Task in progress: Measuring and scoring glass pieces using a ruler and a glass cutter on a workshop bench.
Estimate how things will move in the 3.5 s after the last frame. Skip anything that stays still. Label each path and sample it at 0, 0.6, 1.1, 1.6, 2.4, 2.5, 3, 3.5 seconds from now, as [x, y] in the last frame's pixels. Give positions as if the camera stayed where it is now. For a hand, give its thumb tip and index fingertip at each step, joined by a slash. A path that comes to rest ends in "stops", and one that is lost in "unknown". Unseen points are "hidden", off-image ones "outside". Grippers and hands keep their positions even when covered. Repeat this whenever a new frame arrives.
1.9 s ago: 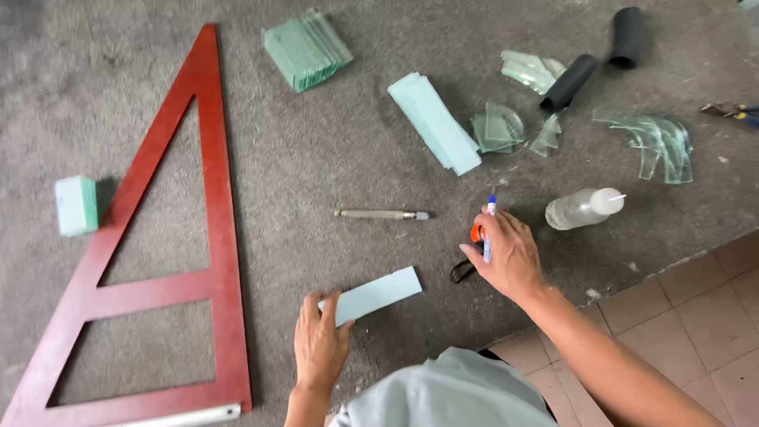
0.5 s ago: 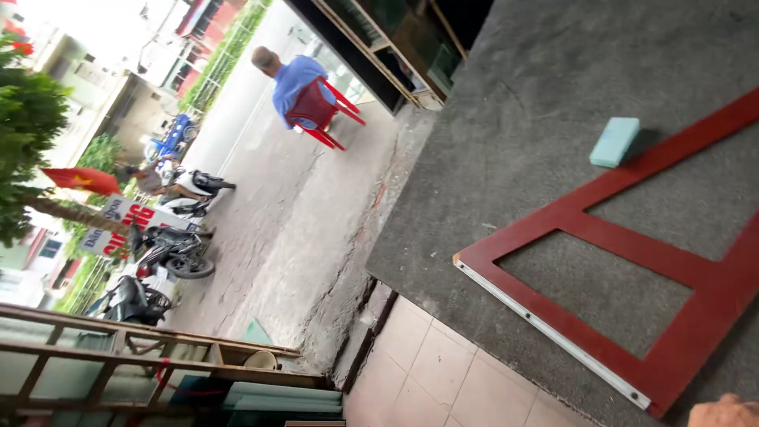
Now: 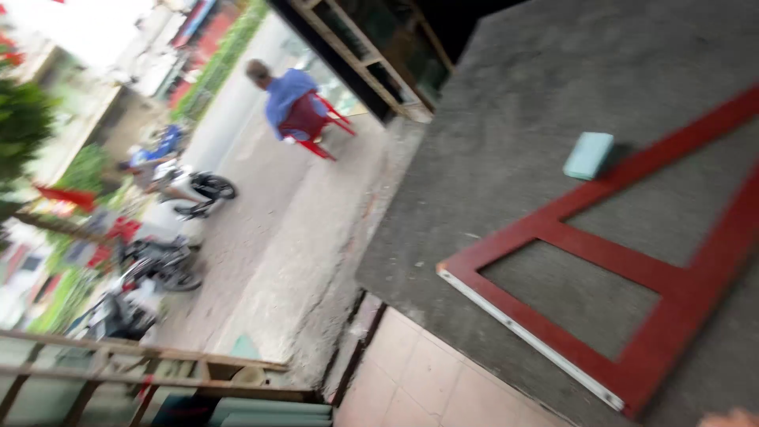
left hand: [578, 316]/[558, 310] [594, 328]/[572, 314] [595, 338]/[572, 320] stops

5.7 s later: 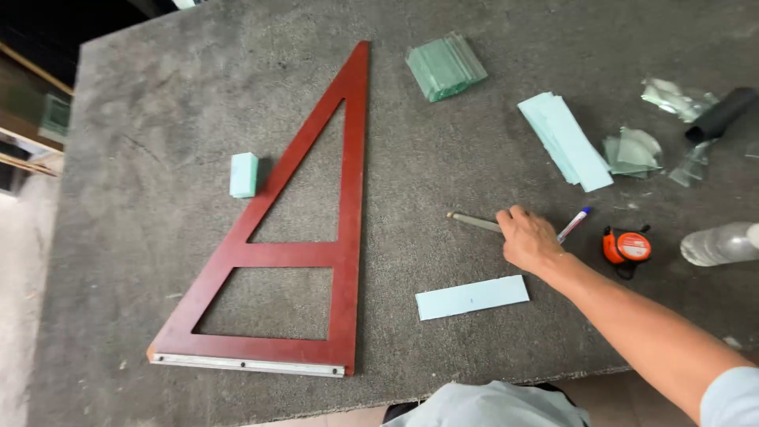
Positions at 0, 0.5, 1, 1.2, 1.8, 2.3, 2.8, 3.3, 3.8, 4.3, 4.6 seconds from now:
red triangular set square: [288, 255] [288, 255] [305, 272] [288, 261] [357, 253] [359, 253] [358, 254] [355, 253] [359, 247] stops
brass-tipped glass cutter: [489, 224] [520, 253] [549, 280] [508, 277] [486, 307] [486, 314] [486, 312] [516, 299] [487, 311] [465, 304] [449, 300]

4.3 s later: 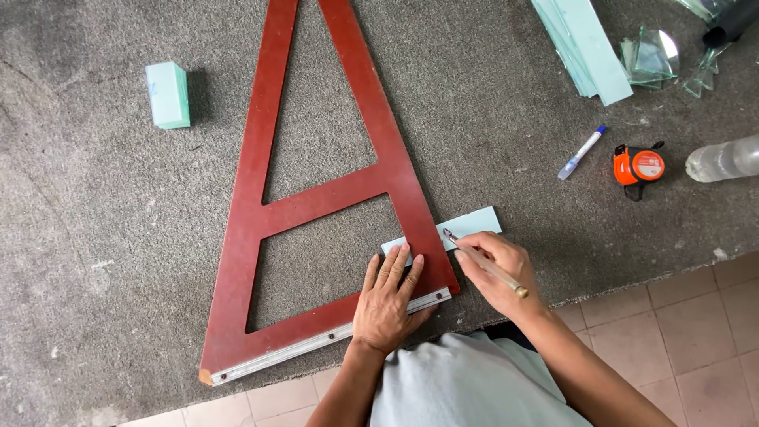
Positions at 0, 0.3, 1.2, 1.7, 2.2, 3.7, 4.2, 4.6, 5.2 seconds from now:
red triangular set square: [321, 202] [320, 199] [326, 204] [278, 242] [298, 234] stops
pale blue glass strip: [442, 236] [442, 236] [442, 236] [453, 254] [499, 261] [483, 236] [492, 232] [569, 222] [569, 222]
orange tape measure: [638, 166] [638, 166] [638, 166] [638, 166] [638, 166] [638, 166] [626, 158] [548, 273] [469, 283]
blue and white marker pen: [582, 152] [582, 152] [582, 152] [582, 152] hidden [590, 141] [637, 148] [574, 262] [565, 255]
brass-tipped glass cutter: [485, 262] [470, 263] [541, 236] [575, 157] stops
left hand: [432, 308]/[421, 256] [431, 306]/[418, 255] [439, 310]/[412, 271] [372, 370]/[336, 328] [467, 258]/[469, 241] [451, 271]/[433, 241] [452, 256]/[429, 229] [545, 269]/[516, 239] [473, 278]/[460, 282]
right hand: [461, 256]/[458, 247] [452, 251]/[458, 253] [525, 235]/[515, 228] [492, 255]/[478, 225] unknown

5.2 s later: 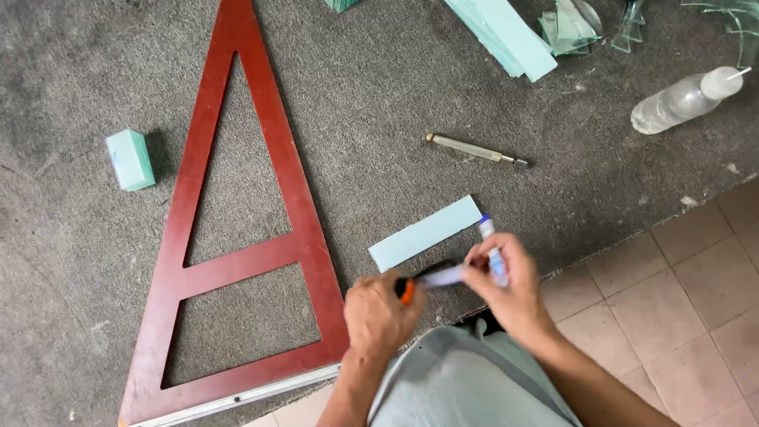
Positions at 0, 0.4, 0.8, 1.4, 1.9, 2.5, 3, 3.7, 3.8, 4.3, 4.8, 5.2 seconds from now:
red triangular set square: [240, 266] [240, 266] [240, 266] [240, 266] [240, 266] [240, 266] [240, 266] [240, 266] [240, 266] [231, 275] [273, 244] [286, 209]
orange tape measure: [403, 291] [359, 278] [367, 278] [367, 273] [370, 274] [370, 270] [370, 268] [528, 194] [564, 150] [572, 154] [579, 159] [579, 159]
blue and white marker pen: [492, 251] [500, 206] [490, 215] [481, 271] [472, 265] [467, 259] [467, 255] [554, 200] [588, 149] [508, 125] stops
brass-tipped glass cutter: [477, 151] [477, 151] [477, 151] [477, 151] [477, 151] [477, 151] [477, 151] [477, 151] [477, 151] [477, 151] [438, 195] [434, 271]
left hand: [412, 284]/[400, 290] [368, 273]/[352, 272] [376, 273]/[361, 266] [380, 271]/[364, 266] [380, 269]/[367, 264] [379, 266]/[365, 260] [381, 265]/[365, 260] [491, 210]/[487, 211] [495, 240]/[462, 203] [286, 401]/[256, 357] [350, 352]/[331, 317] [350, 322]/[327, 285]
right hand: [465, 277]/[475, 256] [477, 220]/[491, 207] [466, 226]/[477, 216] [460, 273]/[460, 261] [447, 263]/[444, 256] [443, 257]/[442, 253] [445, 257]/[443, 252] [515, 218]/[528, 175] [550, 175]/[573, 129] [542, 147]/[547, 104] [465, 200]/[462, 189] [423, 287]/[423, 283]

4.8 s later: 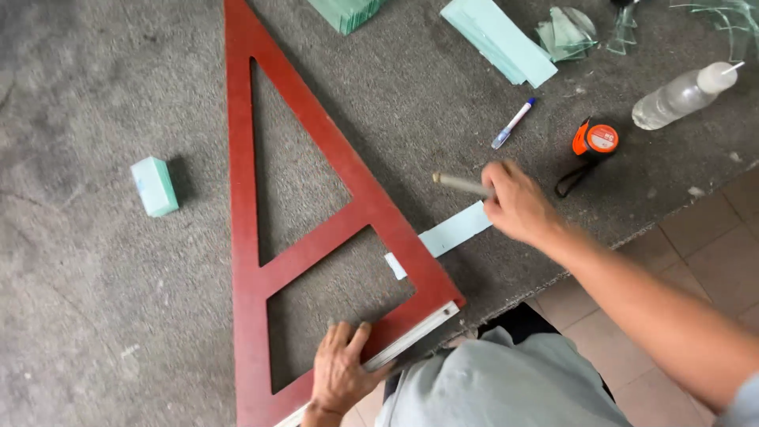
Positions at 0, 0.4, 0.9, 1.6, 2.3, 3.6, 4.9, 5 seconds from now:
red triangular set square: [312, 248] [324, 214] [326, 211] [323, 200] [317, 203] [300, 212] [307, 212] [303, 206]
brass-tipped glass cutter: [477, 187] [478, 262] [472, 261] [465, 251] [461, 249] [490, 266] [512, 272] [527, 212]
left hand: [387, 362]/[365, 326] [385, 330]/[359, 294] [401, 324]/[374, 274] [421, 293]/[405, 257] [422, 290]/[405, 255] [422, 295]/[398, 256] [423, 290]/[392, 256] [421, 293]/[381, 269]
right hand: [491, 199]/[488, 189] [459, 287]/[456, 284] [456, 286]/[454, 287] [450, 272]/[448, 274] [447, 271]/[447, 271] [471, 251]/[469, 257] [494, 255]/[490, 250] [517, 211]/[518, 213]

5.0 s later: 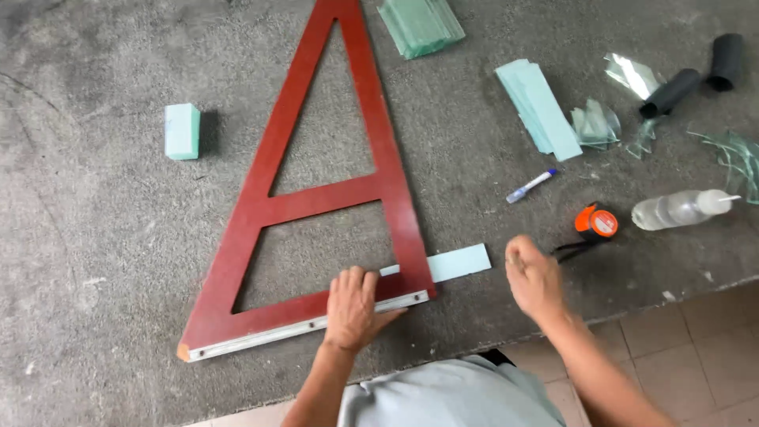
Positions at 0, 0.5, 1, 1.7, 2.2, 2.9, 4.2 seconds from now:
red triangular set square: [321, 199] [302, 218] [281, 219] stops
pale blue glass strip: [436, 268] [445, 256] [444, 266] [452, 294] [464, 277] [446, 246] [423, 262]
brass-tipped glass cutter: [522, 264] [517, 206] stops
left hand: [402, 310]/[373, 278] [406, 325]/[369, 289] [439, 293]/[422, 250] [436, 296]/[428, 288] [464, 294]/[449, 283] [421, 226]/[452, 234] [417, 247]/[427, 254]
right hand: [509, 262]/[510, 264] [469, 262]/[459, 234] [470, 273]/[461, 252] [472, 291]/[473, 283] [477, 294]/[474, 271] [470, 222]/[446, 211] [432, 312]/[428, 213]

